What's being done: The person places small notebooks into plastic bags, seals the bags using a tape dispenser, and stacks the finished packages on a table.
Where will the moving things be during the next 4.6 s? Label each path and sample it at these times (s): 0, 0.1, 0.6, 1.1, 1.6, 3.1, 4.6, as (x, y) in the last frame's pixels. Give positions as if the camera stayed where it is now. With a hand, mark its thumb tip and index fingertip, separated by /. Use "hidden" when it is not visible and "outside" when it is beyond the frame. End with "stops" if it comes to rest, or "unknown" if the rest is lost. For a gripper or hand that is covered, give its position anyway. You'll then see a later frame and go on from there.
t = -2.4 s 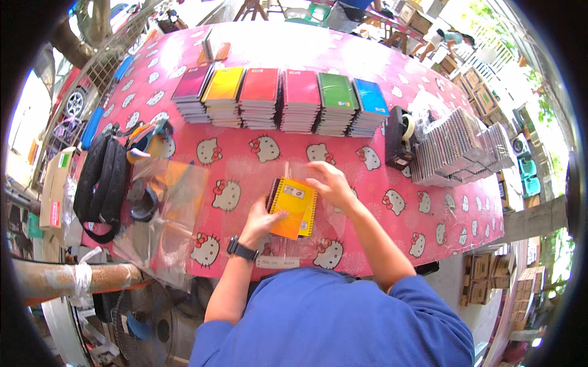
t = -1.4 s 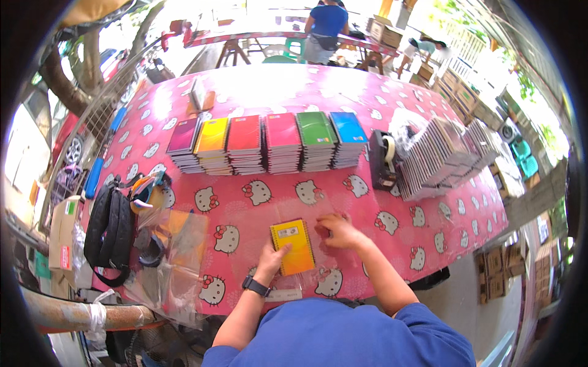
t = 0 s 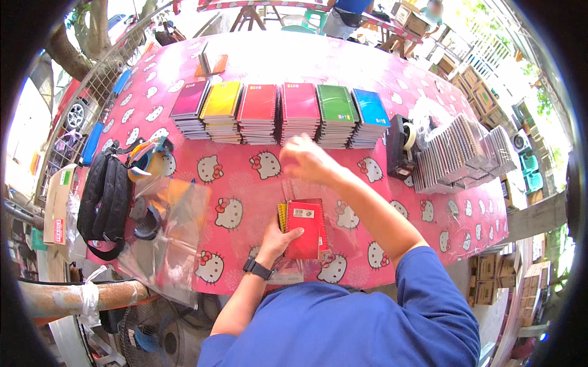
pink spiral notebook: (300, 101) (300, 101) (298, 84) (311, 229) (307, 227) hidden hidden
left hand: (303, 229)/(291, 211) (304, 229)/(292, 212) (297, 221)/(293, 212) (301, 223)/(291, 209) (299, 224)/(293, 212) (307, 236)/(294, 211) (305, 241)/(294, 208)
right hand: (289, 171)/(284, 161) (287, 135)/(281, 119) (306, 93)/(307, 89) (302, 202)/(295, 196) (334, 123)/(330, 105) (313, 147)/(314, 136) (268, 75)/(275, 71)

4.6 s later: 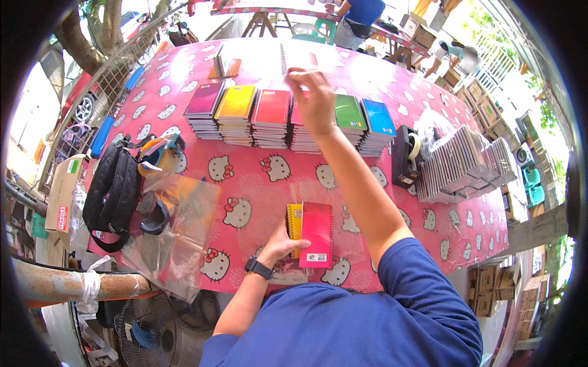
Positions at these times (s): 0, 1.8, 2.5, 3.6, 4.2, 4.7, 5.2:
stack of small spiral notebooks: (308, 234) (305, 232) (319, 219) (320, 227) (317, 226) (316, 204) (316, 198)
left hand: (312, 243)/(302, 211) (291, 212)/(296, 208) (314, 236)/(308, 208) (310, 228)/(306, 216) (316, 232)/(305, 206) (318, 218)/(307, 199) (313, 208)/(304, 191)
right hand: (287, 79)/(294, 76) (320, 221)/(312, 219) (327, 225)/(338, 201) (318, 229)/(327, 215) (317, 231)/(325, 216) (312, 220)/(322, 196) (311, 219)/(321, 192)

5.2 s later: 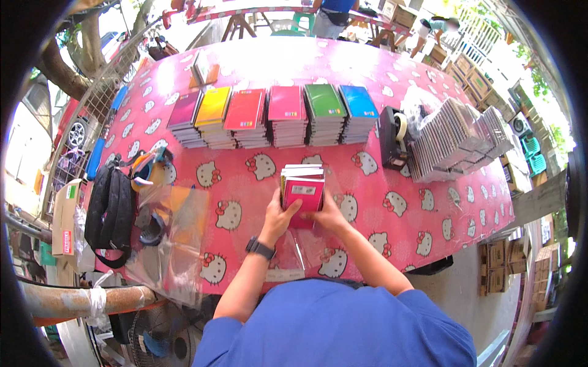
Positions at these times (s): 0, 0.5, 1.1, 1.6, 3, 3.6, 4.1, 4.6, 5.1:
stack of small spiral notebooks: (302, 191) (288, 212) (288, 212) (283, 212) (285, 212) (281, 220) stops
pink spiral notebook: (302, 200) (286, 211) (285, 213) (280, 213) (272, 216) (281, 225) (281, 225) hidden hidden
green spiral notebook: (324, 101) (321, 98) (320, 105) (309, 105) (292, 202) (302, 191) (288, 191) (294, 204) hidden
green spiral notebook: hidden hidden hidden hidden (231, 181) (235, 177) (219, 170) (276, 214) (281, 212)
left hand: (299, 201)/(290, 186) (283, 207)/(280, 204) (278, 206)/(281, 202) (278, 208)/(278, 203) (280, 209)/(282, 207) (239, 184)/(232, 174) (223, 166)/(215, 161) (261, 228)/(268, 227) (273, 223)/(247, 206)
right hand: (300, 213)/(308, 185) (329, 118)/(325, 106) (337, 117)/(330, 106) (316, 108)/(336, 100) (285, 220)/(305, 193) (309, 201)/(312, 191) (303, 198)/(308, 195) (297, 216)/(304, 207) (370, 109)/(382, 109)

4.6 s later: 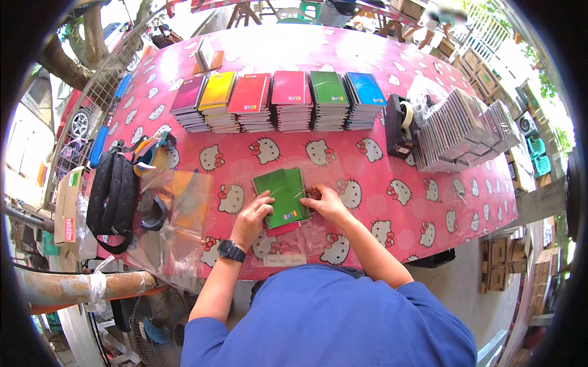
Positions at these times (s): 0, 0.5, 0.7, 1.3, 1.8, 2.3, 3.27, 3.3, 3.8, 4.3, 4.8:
stack of small spiral notebooks: (283, 204) (284, 201) (280, 201) (285, 199) (289, 197) (296, 210) stops
green spiral notebook: (278, 198) (284, 196) (280, 198) (274, 207) (280, 216) hidden hidden hidden hidden hidden hidden
blue spiral notebook: (366, 89) (366, 89) (359, 88) (291, 181) (293, 189) (292, 194) (292, 204) (290, 203) (291, 203) (294, 202) (295, 206)
clear plastic wrapper: hidden hidden hidden hidden hidden hidden (304, 224) (304, 224) (303, 206) (310, 201) (305, 206)
left hand: (263, 212)/(270, 211) (276, 208)/(250, 190) (275, 207)/(246, 191) (264, 190)/(255, 184) (290, 197)/(280, 179) (297, 231)/(281, 193) (294, 202)/(280, 199) (296, 203)/(280, 199) (277, 198)/(273, 200) (290, 208)/(269, 190) (316, 187)/(305, 191)
right hand: (300, 201)/(307, 192) (375, 96)/(388, 97) (370, 96)/(383, 98) (293, 200)/(294, 186) (297, 201)/(307, 182) (305, 229)/(304, 192) (296, 210)/(306, 197) (295, 211)/(309, 197) (336, 186)/(339, 184) (338, 205)/(341, 203) (312, 204)/(318, 207)

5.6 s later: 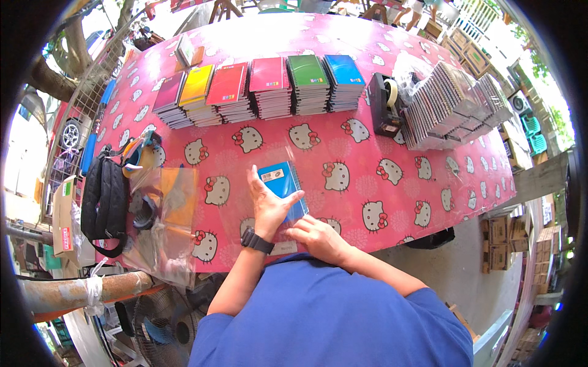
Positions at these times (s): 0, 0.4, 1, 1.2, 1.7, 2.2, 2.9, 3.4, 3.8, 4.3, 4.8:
clear plastic wrapper: (284, 195) (282, 192) (272, 195) (276, 194) (276, 193) (277, 196) (261, 200) (279, 192) (275, 196) stops
left hand: (293, 188)/(252, 167) (292, 192)/(252, 172) (275, 197)/(250, 180) (278, 193)/(252, 182) (255, 170)/(256, 168) (258, 188)/(252, 179) (236, 214)/(223, 205) (276, 211)/(269, 195) (259, 204)/(255, 193) (268, 204)/(253, 180) (277, 206)/(266, 178)
right hand: (298, 239)/(290, 234) (287, 158)/(291, 155) (279, 196)/(286, 174) (279, 198)/(284, 177) (281, 200)/(286, 163) unknown

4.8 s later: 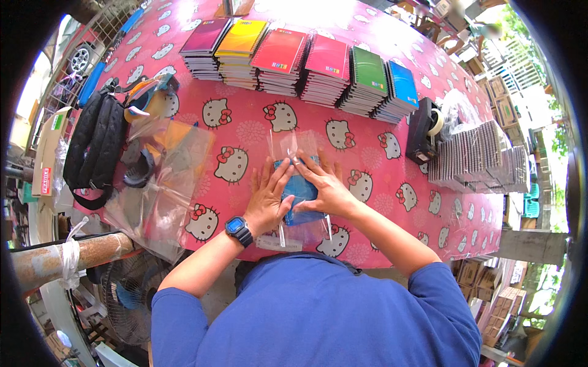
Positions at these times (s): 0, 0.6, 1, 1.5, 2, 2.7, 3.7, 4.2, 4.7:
stack of small spiral notebooks: (299, 191) (298, 188) (300, 187) (303, 188) (299, 185) (312, 174) (332, 189) (340, 194) (332, 191)
clear plastic wrapper: (299, 190) (297, 187) (298, 186) (301, 187) (298, 184) (314, 165) (330, 183) (339, 190) (336, 185)
left hand: (294, 198)/(292, 167) (299, 196)/(296, 160) (299, 195)/(297, 160) (299, 195)/(296, 160) (303, 198)/(295, 154) (312, 198)/(292, 151) (315, 171)/(315, 170) (324, 179)/(323, 172) (318, 217)/(314, 176)
right hand: (298, 214)/(295, 162) (404, 147)/(418, 136) (429, 138)/(435, 137) (392, 153)/(393, 151) (306, 193)/(326, 171) (316, 203)/(330, 160) (343, 173)/(342, 169) (354, 180)/(347, 171) (361, 170)/(358, 162)

